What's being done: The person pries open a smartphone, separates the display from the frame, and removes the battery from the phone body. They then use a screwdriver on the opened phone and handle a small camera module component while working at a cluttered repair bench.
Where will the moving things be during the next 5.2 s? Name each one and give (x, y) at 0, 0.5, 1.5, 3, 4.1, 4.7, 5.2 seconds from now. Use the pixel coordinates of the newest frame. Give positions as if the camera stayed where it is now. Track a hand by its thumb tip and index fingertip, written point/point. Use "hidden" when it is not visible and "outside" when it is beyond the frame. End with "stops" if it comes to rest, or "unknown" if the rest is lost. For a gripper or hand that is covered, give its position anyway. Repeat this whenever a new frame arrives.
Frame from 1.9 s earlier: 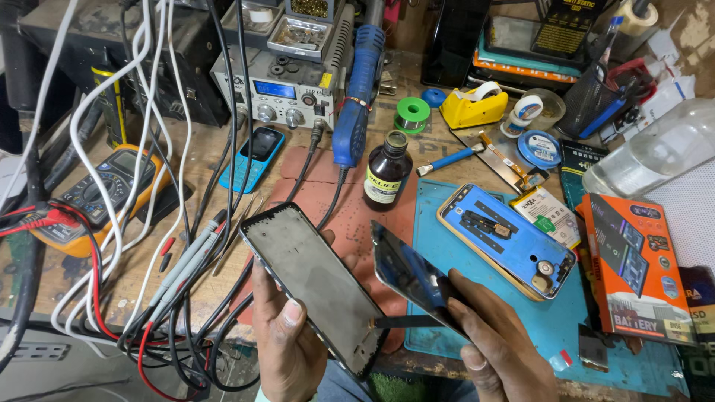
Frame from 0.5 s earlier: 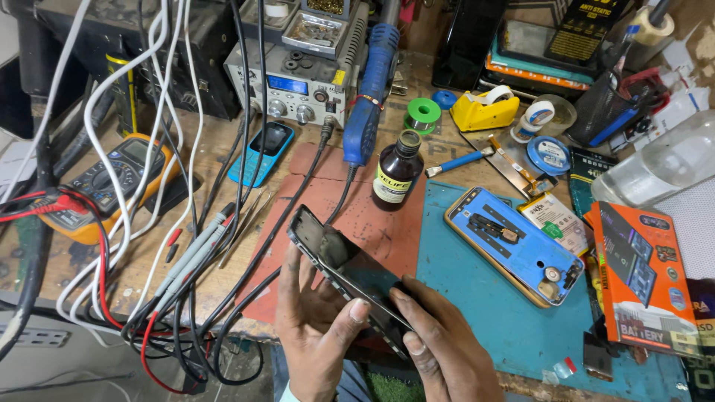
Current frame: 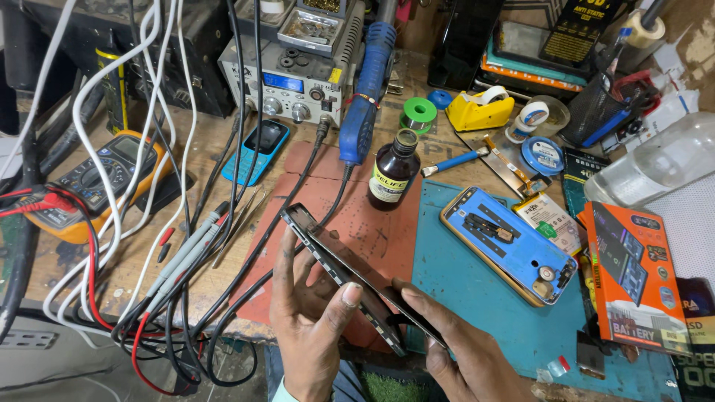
smartphone body frame: (338, 280) (334, 284) (340, 290) (338, 299) (368, 266) (375, 276) (377, 276)
cracked black phone display: (363, 275) (360, 281) (346, 276) (348, 281) hidden hidden hidden
left hand: (354, 289)/(293, 226) (344, 293)/(284, 232) (355, 304)/(295, 234) (352, 315)/(302, 233) (342, 277)/(296, 234) (348, 274)/(313, 232) (349, 275)/(312, 231)
right hand: (431, 335)/(409, 290) (419, 335)/(406, 294) (401, 349)/(387, 306) (370, 351)/(370, 292) (456, 287)/(432, 290) (438, 308)/(421, 294) (441, 306)/(424, 294)

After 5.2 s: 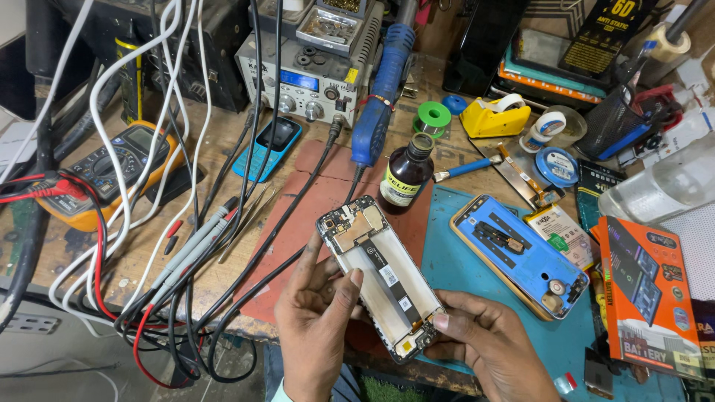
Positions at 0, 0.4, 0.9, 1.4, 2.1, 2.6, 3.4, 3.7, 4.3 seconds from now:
smartphone body frame: (381, 279) (382, 280) (382, 279) (394, 313) (371, 291) (367, 295) (367, 287) stops
white and yellow phone battery: (562, 237) (562, 237) (562, 237) (562, 237) (562, 237) (562, 237) (560, 229) (573, 206) (553, 371)
left hand: (354, 277)/(319, 231) (356, 278)/(319, 231) (357, 277)/(316, 230) (371, 299)/(353, 247) (354, 286)/(312, 251) (379, 337)/(355, 310) (407, 359)/(404, 338) (409, 362)/(403, 338) (407, 365)/(403, 339)
right hand: (445, 313)/(427, 300) (443, 310)/(431, 302) (441, 314)/(436, 295) (419, 270)/(419, 237) (385, 349)/(419, 274) (525, 270)/(552, 233) (563, 232)/(577, 210) (596, 206)/(603, 199) (534, 340)/(502, 297)

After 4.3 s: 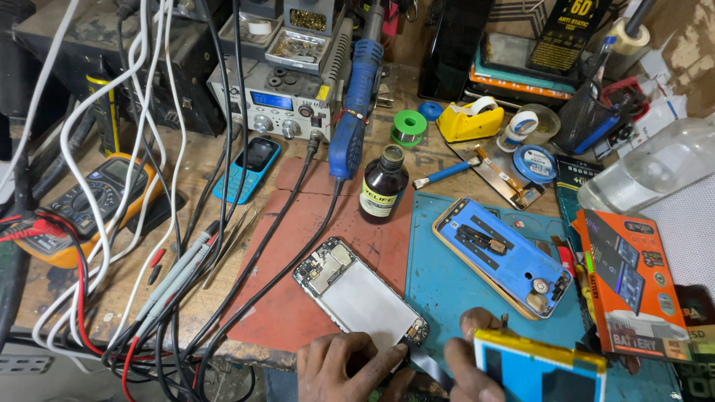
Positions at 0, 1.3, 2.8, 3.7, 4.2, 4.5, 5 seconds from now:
smartphone body frame: (361, 298) (358, 298) (367, 306) (374, 306) (375, 306) (374, 307) (359, 303)
white and yellow phone battery: (541, 371) hidden (370, 313) (376, 313) (374, 313) (374, 314) (354, 309)
left hand: (407, 373)/(400, 347) (407, 379)/(400, 350) (427, 387)/(394, 354) (424, 382)/(394, 344) (426, 382)/(395, 347) (423, 383)/(393, 347) (425, 377)/(391, 351)
right hand: (526, 339)/(492, 298) (491, 350)/(460, 316) (391, 300)/(384, 268) (365, 266)/(373, 256) (359, 268)/(363, 246) (354, 259)/(360, 245) (376, 314)/(361, 270)

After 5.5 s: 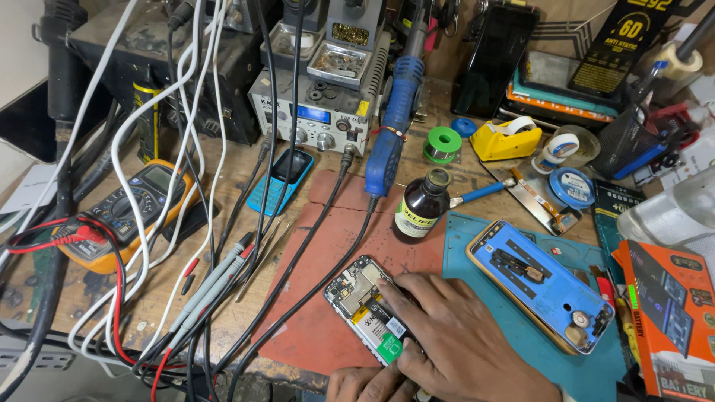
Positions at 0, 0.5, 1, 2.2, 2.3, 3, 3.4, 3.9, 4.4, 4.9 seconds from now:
smartphone body frame: (378, 317) (381, 317) (382, 313) (374, 299) (375, 301) (393, 322) (395, 339) (392, 330) (380, 306) (337, 308)
cracked black phone display: hidden hidden hidden hidden hidden hidden hidden hidden (379, 320) (335, 320)
white and yellow phone battery: (380, 327) (381, 327) (381, 324) (375, 315) (378, 317) (399, 327) (401, 341) (399, 333) hidden hidden
left hand: (408, 385)/(409, 378) (416, 366)/(401, 342) (421, 361)/(408, 347) (423, 371)/(407, 347) (426, 373)/(409, 346) (332, 348)/(327, 328) (318, 340)/(315, 316) (361, 347)/(319, 278) (334, 295)/(346, 282) (278, 296)/(298, 285)
right hand: (406, 352)/(387, 285) (415, 344)/(379, 292) (400, 350)/(381, 297) (366, 365)/(368, 288) (385, 346)/(381, 287) (405, 383)/(421, 311) (425, 387)/(426, 338) (435, 362)/(434, 328) (422, 332)/(447, 298) (697, 370)/(702, 366)

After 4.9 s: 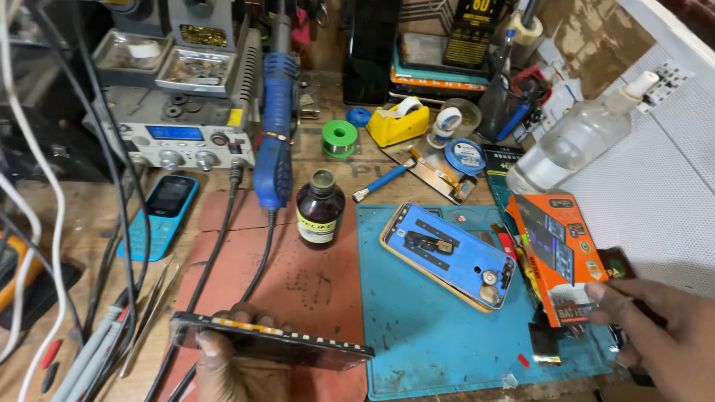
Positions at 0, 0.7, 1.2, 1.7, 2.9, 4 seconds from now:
smartphone body frame: (274, 334) (258, 348) (264, 354) (267, 347) (310, 343) (293, 337)
cracked black phone display: (274, 348) (258, 357) (264, 362) (266, 355) (311, 356) (297, 352)
orange battery box: (559, 257) (559, 234) (560, 240) (560, 231) (554, 255) (554, 255)
yellow screwdriver: (534, 279) (534, 279) (534, 279) (534, 279) (462, 332) (406, 315)
left hand: (200, 343)/(223, 323) (184, 347)/(211, 339) (191, 351)/(218, 347) (200, 350)/(224, 344) (247, 350)/(254, 329) (255, 338)/(267, 323)
right hand: (594, 292)/(597, 286) (530, 299)/(531, 268) (536, 299)/(539, 272) (530, 283)/(545, 285) (446, 343)/(446, 327) (350, 340)/(363, 316)

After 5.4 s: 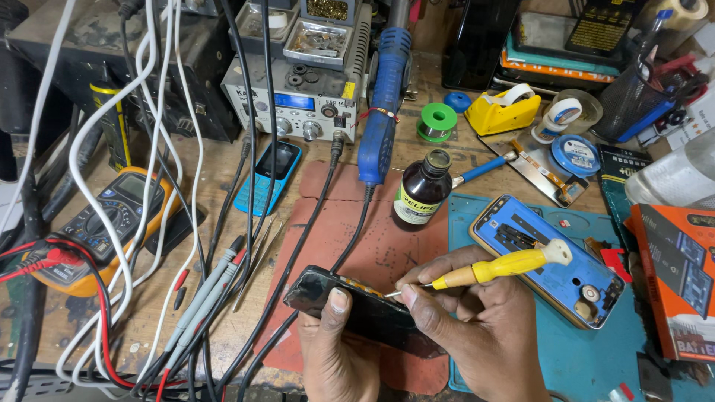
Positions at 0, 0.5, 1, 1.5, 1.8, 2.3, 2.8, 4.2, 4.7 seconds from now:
smartphone body frame: (369, 306) (369, 306) (368, 307) (380, 295) (383, 290) (385, 292) (389, 289) stops
cracked black phone display: (369, 315) (369, 315) (368, 315) (380, 298) (383, 293) (385, 294) (389, 291) stops
yellow screwdriver: (497, 268) (496, 265) (491, 263) (488, 232) (491, 228) (497, 231) (500, 225) stops
left hand: (339, 295)/(338, 287) (338, 295)/(336, 287) (340, 292)/(337, 285) (354, 266)/(346, 257) (362, 257)/(354, 247) (364, 259)/(355, 250) (366, 255)/(360, 246) stops
right hand: (413, 298)/(426, 278) (412, 298)/(425, 275) (412, 295)/(424, 274) (424, 260)/(431, 243) (433, 254)/(439, 240) (435, 258)/(443, 243) (441, 253)/(445, 237) stops

